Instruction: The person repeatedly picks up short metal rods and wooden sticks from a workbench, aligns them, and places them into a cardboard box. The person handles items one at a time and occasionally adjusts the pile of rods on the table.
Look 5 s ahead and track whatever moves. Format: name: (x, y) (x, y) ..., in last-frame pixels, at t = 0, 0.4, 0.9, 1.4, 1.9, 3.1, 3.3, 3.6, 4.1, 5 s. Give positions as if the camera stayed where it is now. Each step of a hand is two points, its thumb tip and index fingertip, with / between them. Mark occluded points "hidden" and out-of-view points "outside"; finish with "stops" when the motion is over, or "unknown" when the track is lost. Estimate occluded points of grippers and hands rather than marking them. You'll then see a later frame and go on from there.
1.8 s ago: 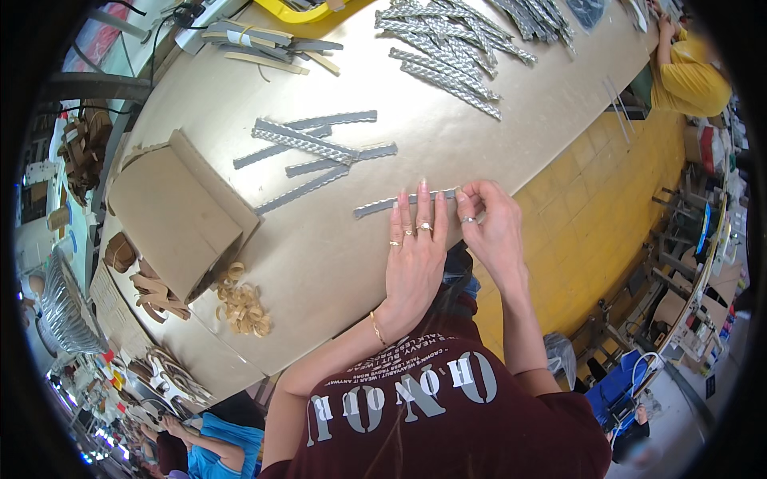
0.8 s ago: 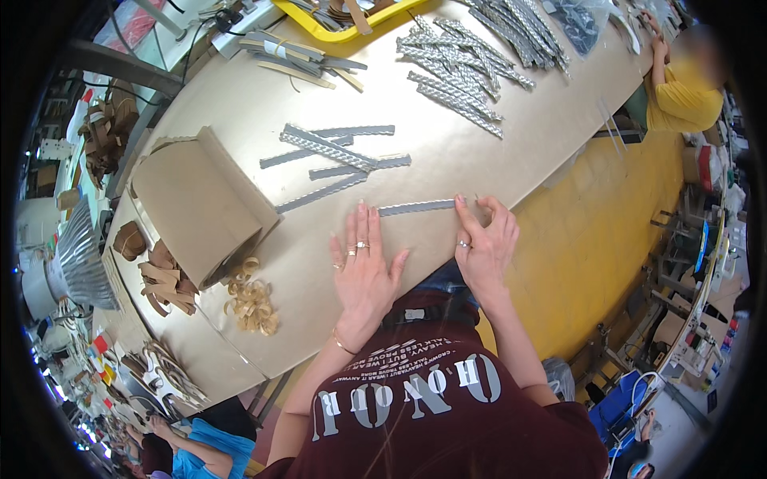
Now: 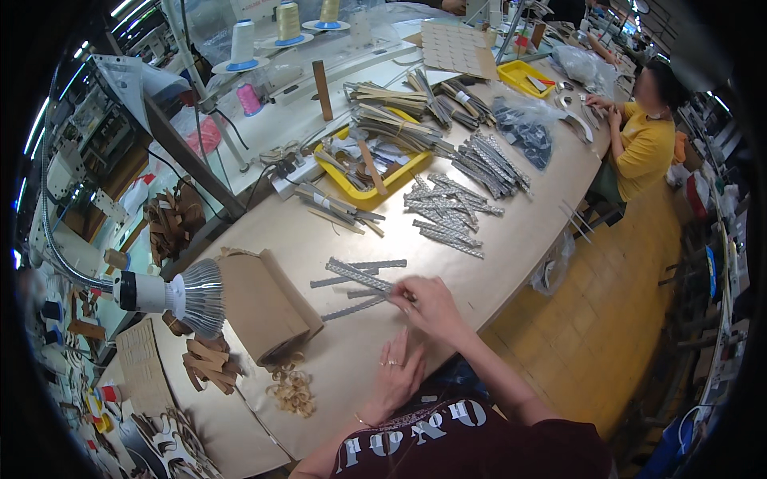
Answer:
silver braided strip: (366, 279) (368, 240) stops
silver braided strip: (452, 244) (449, 241) (417, 318) (417, 322) (420, 322) (396, 330) (396, 331) (396, 330) (411, 326) (421, 323)
thin grey backing strip: (574, 223) (574, 223) (574, 223) (568, 214) hidden (392, 328) (392, 329) (392, 328) (406, 326) (419, 322)
left hand: (421, 363)/(420, 343) (419, 359)/(415, 342) (430, 366)/(424, 339) (442, 355)/(424, 321) (442, 355)/(427, 322) (397, 351)/(389, 334) (397, 352)/(389, 334) (397, 351)/(390, 332) (398, 352)/(391, 331) (425, 355)/(409, 325)
right hand: (395, 301)/(401, 293) (454, 231)/(460, 225) (443, 306)/(443, 302) (567, 211)/(573, 217) (512, 244)/(513, 245) (409, 325)/(414, 328) (409, 325)/(413, 329) (408, 324)/(413, 328) (420, 324)/(429, 323) (427, 324)/(436, 323)

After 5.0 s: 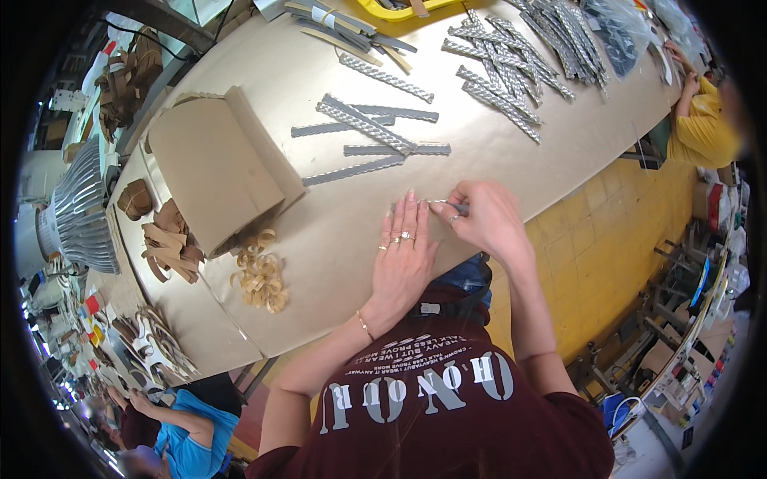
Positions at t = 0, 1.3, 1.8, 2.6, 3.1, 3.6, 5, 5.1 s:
silver braided strip: (436, 201) (436, 207) (438, 202) (436, 204) (438, 202) (439, 201) (375, 106) (376, 87)
thin grey backing strip: (437, 206) (436, 211) (437, 206) (436, 208) (437, 206) (439, 203) (375, 106) (376, 87)
left hand: (432, 244)/(421, 202) (442, 244)/(446, 206) (442, 238)/(452, 202) (442, 238)/(452, 201) unknown
right hand: (446, 207)/(457, 208) (476, 210)/(480, 208) (482, 202)/(488, 206) (488, 198)/(491, 202) (485, 200)/(490, 202) (479, 211)/(485, 193) (417, 144)/(432, 127) (464, 88)/(478, 82)

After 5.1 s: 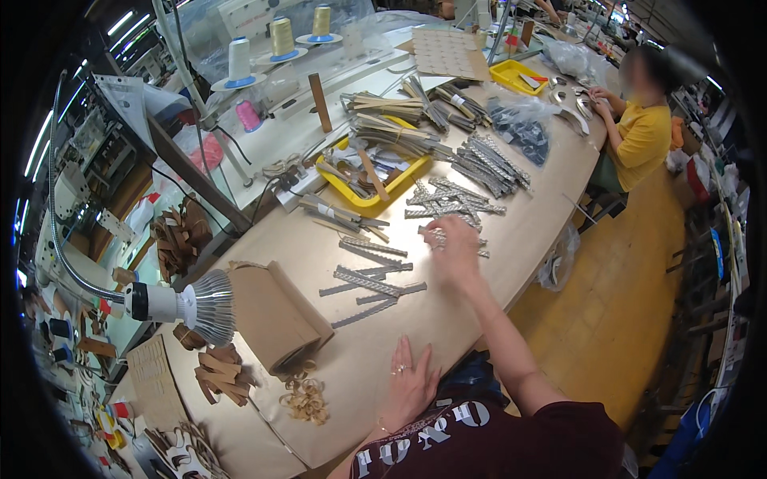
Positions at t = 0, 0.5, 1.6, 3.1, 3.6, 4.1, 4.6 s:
silver braided strip: (456, 244) (452, 243) (438, 319) (415, 333) (415, 333) (424, 327) (426, 326)
thin grey backing strip: (580, 208) (580, 208) (577, 199) (416, 335) (416, 336) (425, 330) (426, 329)
left hand: (439, 368)/(429, 345) (435, 368)/(429, 346) (459, 355)/(443, 322) (417, 359)/(409, 342) stops
right hand: (425, 236)/(433, 228) (462, 242)/(468, 238) (564, 199)/(565, 203) (427, 329)/(431, 329) (426, 328)/(432, 328) (436, 325)/(441, 322) (435, 323)/(440, 322)

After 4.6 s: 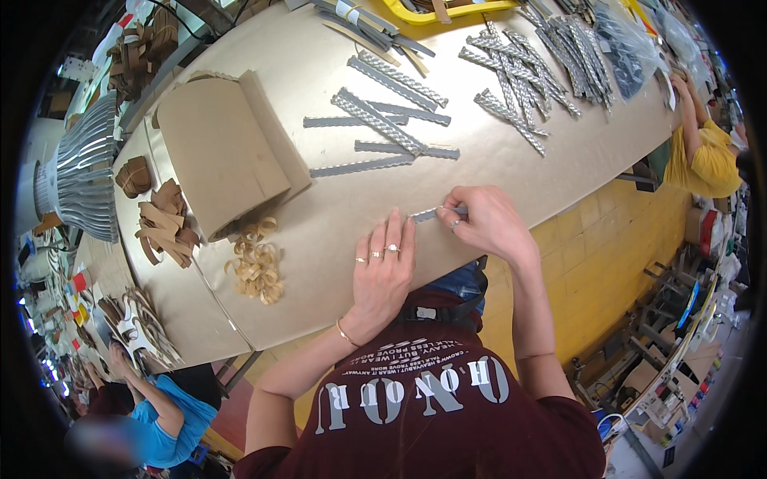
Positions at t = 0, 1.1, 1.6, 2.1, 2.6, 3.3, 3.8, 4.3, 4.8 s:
thin grey backing strip: (433, 214) (448, 211) (446, 211) (445, 211) (446, 210) (445, 211) (446, 210) (447, 208) (433, 203)
left hand: (406, 249)/(405, 220) (458, 249)/(442, 210) (466, 245)/(451, 205) (466, 244)/(465, 202) (466, 241)/(470, 199) (465, 242)/(475, 199) (467, 241)/(475, 198) (458, 253)/(459, 209) (425, 262)/(416, 223)
right hand: (447, 211)/(452, 211) (466, 208)/(473, 208) (488, 201)/(492, 205) (488, 202)/(491, 205) (494, 204)/(497, 205) (496, 203)/(498, 205) (501, 208)/(505, 196) (492, 233)/(493, 200) (441, 209)/(453, 197)

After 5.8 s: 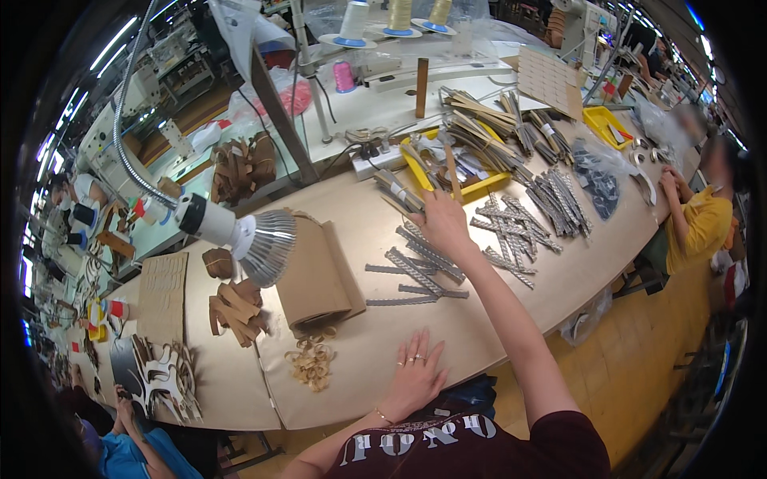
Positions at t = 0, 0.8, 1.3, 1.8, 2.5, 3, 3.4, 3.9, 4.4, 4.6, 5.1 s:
bundle of grey and tan strips with white label: (401, 194) (378, 268) (364, 269) (371, 266) (375, 281) (378, 279) (339, 262) (360, 282) (367, 298) stops
loose bunch of grey and tan strips: hidden hidden hidden hidden hidden (407, 302) (423, 314) (425, 321) (409, 314) stops
left hand: (446, 370)/(440, 343) (391, 259)/(388, 247) (361, 258)/(371, 251) (367, 260)/(375, 251) (400, 277)/(391, 269) (397, 266)/(391, 265) (339, 238)/(349, 246) (336, 257)/(369, 252) (338, 277)/(377, 261) (339, 282)/(374, 263) (360, 297)/(376, 283)
right hand: (419, 214)/(426, 201) (405, 285)/(405, 270) (403, 218)/(415, 209) (397, 312)/(414, 279) (420, 310)/(429, 312) (415, 317)/(427, 326) (443, 338)/(454, 348) (427, 342)/(441, 317) (401, 354)/(410, 324) (404, 354)/(409, 326) (417, 357)/(397, 344)

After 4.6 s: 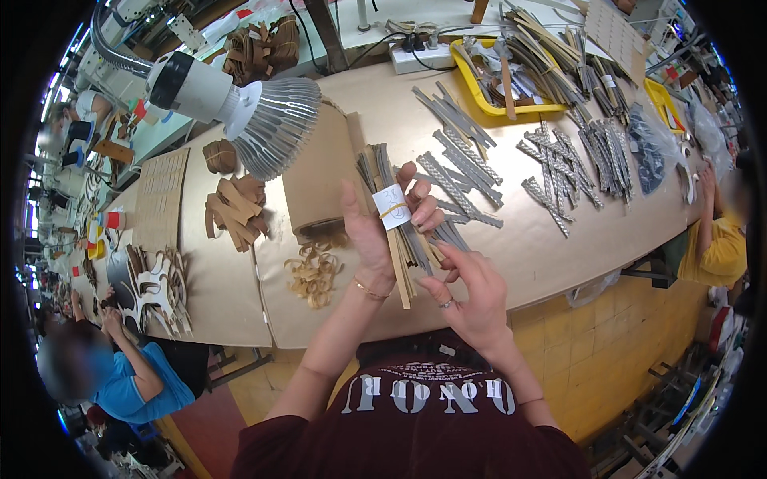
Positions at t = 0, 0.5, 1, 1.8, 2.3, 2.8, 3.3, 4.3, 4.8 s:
bundle of grey and tan strips with white label: (392, 208) (396, 214) (392, 207) (360, 159) (401, 107) stops
loose bunch of grey and tan strips: (451, 235) (451, 235) (451, 235) (450, 248) (445, 243) (440, 269) (447, 256) (443, 251) (468, 246)
pile of grey-backed braided strips: (448, 189) (448, 189) (448, 189) (448, 189) (448, 189) (451, 187) (455, 179) (426, 177) (421, 163)
left hand: (362, 183)/(410, 166) (386, 205)/(410, 190) (382, 188)/(398, 174) (361, 128)/(365, 138) (418, 133)/(395, 113) (458, 219)/(472, 184) (473, 207)/(485, 172) (419, 173)/(428, 162) (420, 223)/(440, 195)
right hand: (424, 282)/(437, 249) (438, 288)/(421, 270) (440, 284)/(447, 264) (477, 279)/(483, 278) (446, 274)/(464, 244) (459, 282)/(452, 262) (465, 272)/(459, 250) (463, 276)/(463, 259) (474, 273)/(485, 249)

